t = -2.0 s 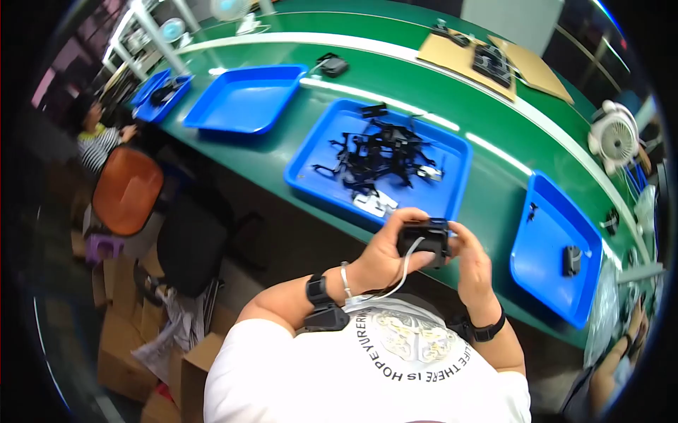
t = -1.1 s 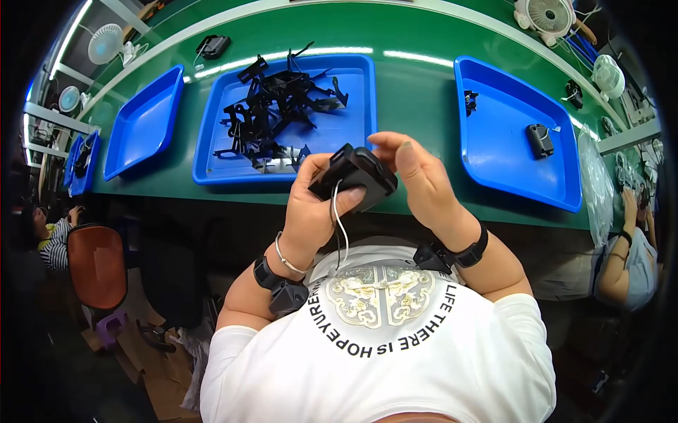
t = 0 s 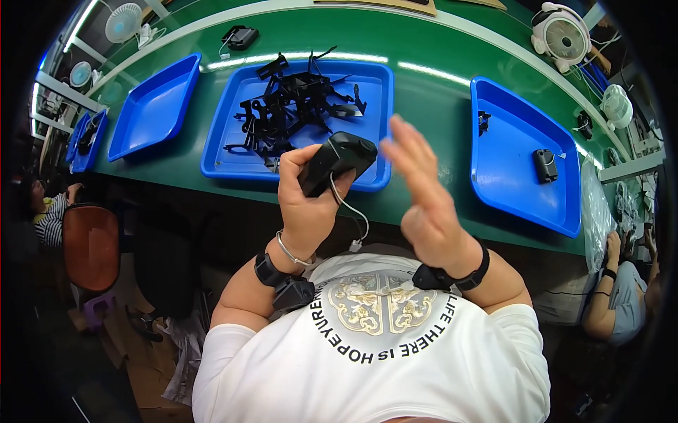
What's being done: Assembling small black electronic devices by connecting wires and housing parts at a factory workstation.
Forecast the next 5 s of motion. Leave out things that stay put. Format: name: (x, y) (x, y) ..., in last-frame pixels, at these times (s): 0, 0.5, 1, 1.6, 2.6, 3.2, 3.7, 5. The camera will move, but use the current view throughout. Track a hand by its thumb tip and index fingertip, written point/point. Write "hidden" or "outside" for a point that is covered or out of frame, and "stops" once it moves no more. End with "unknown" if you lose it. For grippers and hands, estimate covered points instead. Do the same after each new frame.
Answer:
black device with fitted bracket and white wire: (337, 164) (341, 164) (344, 165) (378, 196) (384, 184) (379, 176) (421, 46) (517, 114)
left hand: (352, 173)/(322, 150) (356, 175)/(325, 152) (358, 177)/(327, 150) (382, 198)/(369, 166) (350, 176)/(369, 174) (347, 165)/(367, 167) (329, 161)/(321, 141) (247, 170)/(240, 164)
right hand: (391, 214)/(372, 155) (393, 194)/(397, 134) (424, 162)/(402, 131) (403, 169)/(393, 149) (415, 185)/(409, 152) (414, 172)/(405, 148) (445, 37)/(432, 36) outside

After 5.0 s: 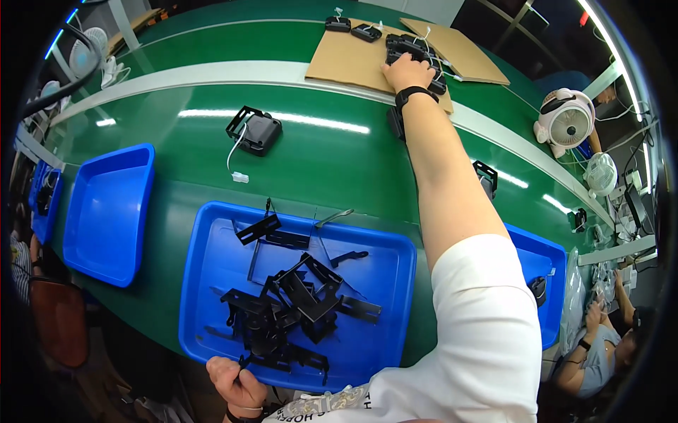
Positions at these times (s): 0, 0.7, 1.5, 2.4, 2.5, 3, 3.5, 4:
cardboard sheet loaded with black devices: (373, 58) (380, 63) (376, 65) (346, 68) (385, 80) (378, 68) (370, 67) (370, 74)
black device with white wire: hidden (413, 48) (405, 46) (378, 43) (417, 58) (423, 45) (431, 42) (459, 42)
left hand: (244, 370)/(235, 367) (188, 198)/(192, 167) (310, 50)/(303, 63) (271, 64)/(274, 60) (304, 77)/(311, 72) (307, 49)/(306, 59) (310, 43)/(294, 56) (328, 36)/(306, 59)
right hand: (385, 70)/(407, 63) (432, 91)/(446, 95) (435, 97)/(442, 106) (417, 75)/(423, 86) (452, 90)/(454, 101) (456, 88)/(452, 102) (456, 88)/(447, 101) (488, 85)/(484, 101)

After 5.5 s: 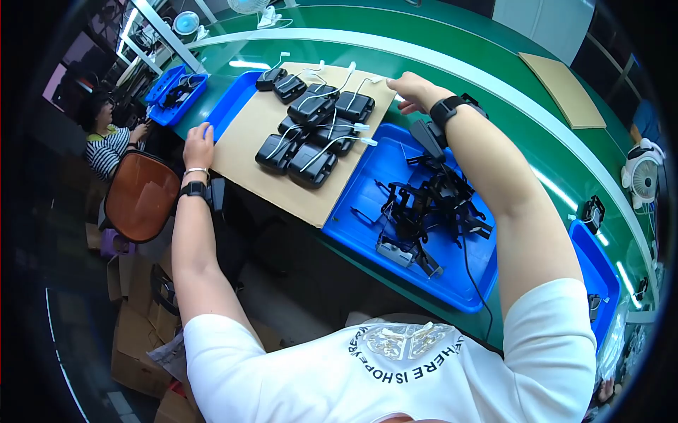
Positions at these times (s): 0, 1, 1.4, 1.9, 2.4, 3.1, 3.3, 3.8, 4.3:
cardboard sheet loaded with black devices: (300, 134) (304, 136) (310, 147) stops
black device with white wire: (311, 107) (312, 115) (313, 116) (287, 175) (404, 330) (431, 316) (419, 301) (444, 312) (444, 311)
black U-shaped metal bracket: hidden hidden hidden hidden (481, 227) (492, 275) (472, 333) (457, 339) (457, 331)
left hand: (214, 128)/(210, 124) (243, 173)/(217, 170) (329, 136)/(303, 97) (241, 155)/(311, 140) (382, 325)/(420, 304) (420, 320)/(435, 287) (415, 304)/(418, 278) (436, 303)/(445, 297) (432, 301)/(444, 297)
right hand: (389, 83)/(396, 90) (399, 102)/(405, 96) (423, 113)/(432, 96) (505, 258)/(505, 230) (486, 240)/(495, 228) (499, 272)/(502, 258) (487, 327)/(484, 311) (473, 331)/(467, 321) (473, 323)/(465, 315)

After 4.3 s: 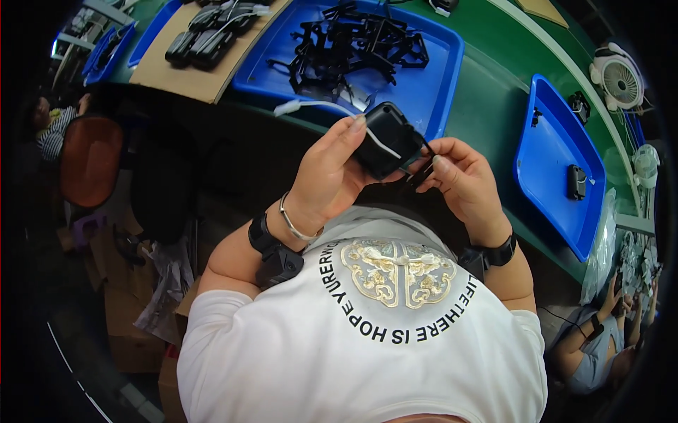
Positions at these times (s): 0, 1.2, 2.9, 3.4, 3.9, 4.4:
black device with white wire: (386, 140) (292, 230) (481, 110) (465, 129) (471, 130) (473, 127)
black U-shaped metal bracket: (420, 174) (311, 271) (472, 155) (450, 160) (457, 162) (461, 160)
left hand: (359, 121)/(381, 121) (304, 245)/(300, 207) (495, 119)/(476, 79) (481, 133)/(456, 89) (486, 134)/(462, 94) (486, 133)/(465, 93)
right hand: (440, 157)/(425, 149) (348, 271)/(351, 237) (568, 159)/(574, 147) (563, 156)/(568, 145) (566, 166)/(570, 152) (567, 180)/(574, 162)

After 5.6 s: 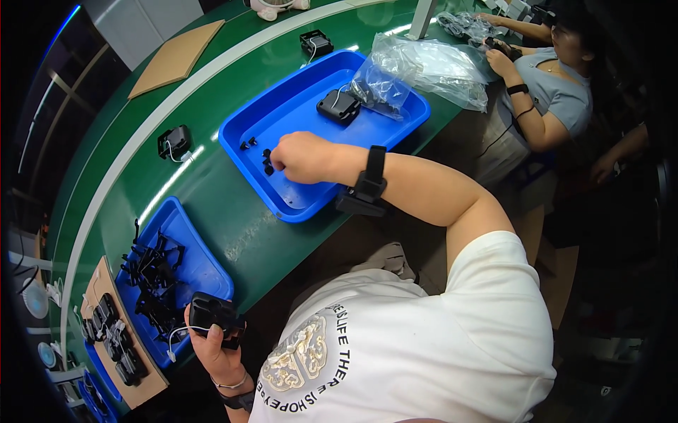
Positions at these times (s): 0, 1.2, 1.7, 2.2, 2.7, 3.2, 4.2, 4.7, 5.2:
black device with white wire: (214, 317) (215, 355) (216, 352) (211, 350) (211, 348) (212, 342) (189, 340) stops
black U-shaped metal bracket: (233, 337) (236, 370) (237, 366) (233, 364) (233, 362) (234, 357) (213, 346) (209, 340) (207, 338)
small black thumb screw: (271, 161) (218, 349) (222, 342) (218, 337) (217, 336) (216, 333) (191, 332) (193, 321) (189, 321)
left hand: (216, 325)/(196, 300) (221, 363)/(203, 340) (226, 359)/(202, 336) (220, 356)/(199, 336) (221, 354)/(199, 334) (222, 348)/(201, 329) (202, 344)/(178, 333) (200, 338)/(178, 333) (196, 338)/(176, 335)
right hand: (288, 168)/(279, 169) (229, 350)/(214, 346) (226, 346)/(222, 336) (214, 342)/(224, 329) (216, 340)/(219, 328) (212, 333)/(218, 325) (208, 352)/(191, 321) (225, 346)/(186, 329) (219, 356)/(185, 340)

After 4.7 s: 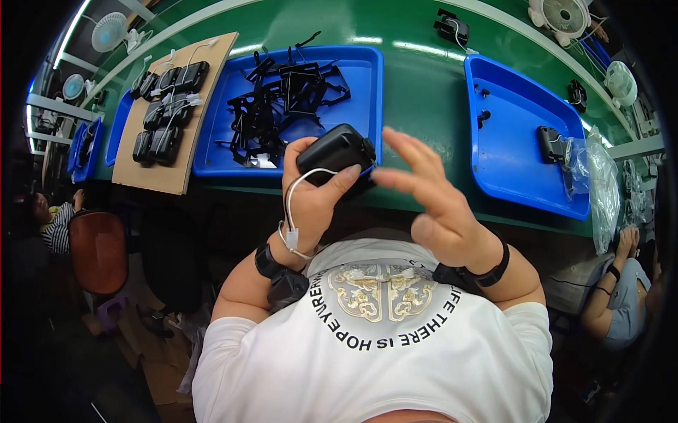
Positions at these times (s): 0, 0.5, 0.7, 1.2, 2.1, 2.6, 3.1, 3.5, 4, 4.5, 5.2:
black device with white wire: (334, 154) (335, 152) (330, 149) (330, 149) (317, 148) (330, 146) (396, 146) (415, 192) (401, 203) (356, 184) (309, 217)
black U-shaped metal bracket: (360, 181) (367, 177) (363, 173) (364, 174) (349, 174) (365, 173) (404, 187) (426, 223) (385, 166) (352, 146) (306, 185)
small black thumb screw: (368, 148) (368, 143) (363, 139) (369, 140) (351, 137) (368, 134) (436, 156) (433, 179) (429, 206) hidden hidden
small black thumb screw: hidden hidden hidden hidden hidden hidden hidden hidden (481, 116) (416, 192) (358, 219)
left hand: (356, 169)/(321, 142) (357, 166)/(322, 141) (351, 160)/(316, 135) (349, 163)/(314, 137) (339, 158)/(304, 137) (348, 158)/(311, 135) (389, 174)/(373, 122) (412, 212)/(413, 158) (378, 198)/(404, 168) (343, 174)/(355, 155) (310, 224)/(287, 187)
right hand: (411, 205)/(388, 147) (403, 210)/(377, 156) (414, 188)/(393, 132) (401, 199)/(370, 149) (388, 186)/(363, 131) (397, 169)/(380, 116) (429, 164)/(412, 123) (458, 152)/(446, 123) (492, 117)/(484, 109) (421, 197)/(419, 177) (355, 229)/(367, 221)

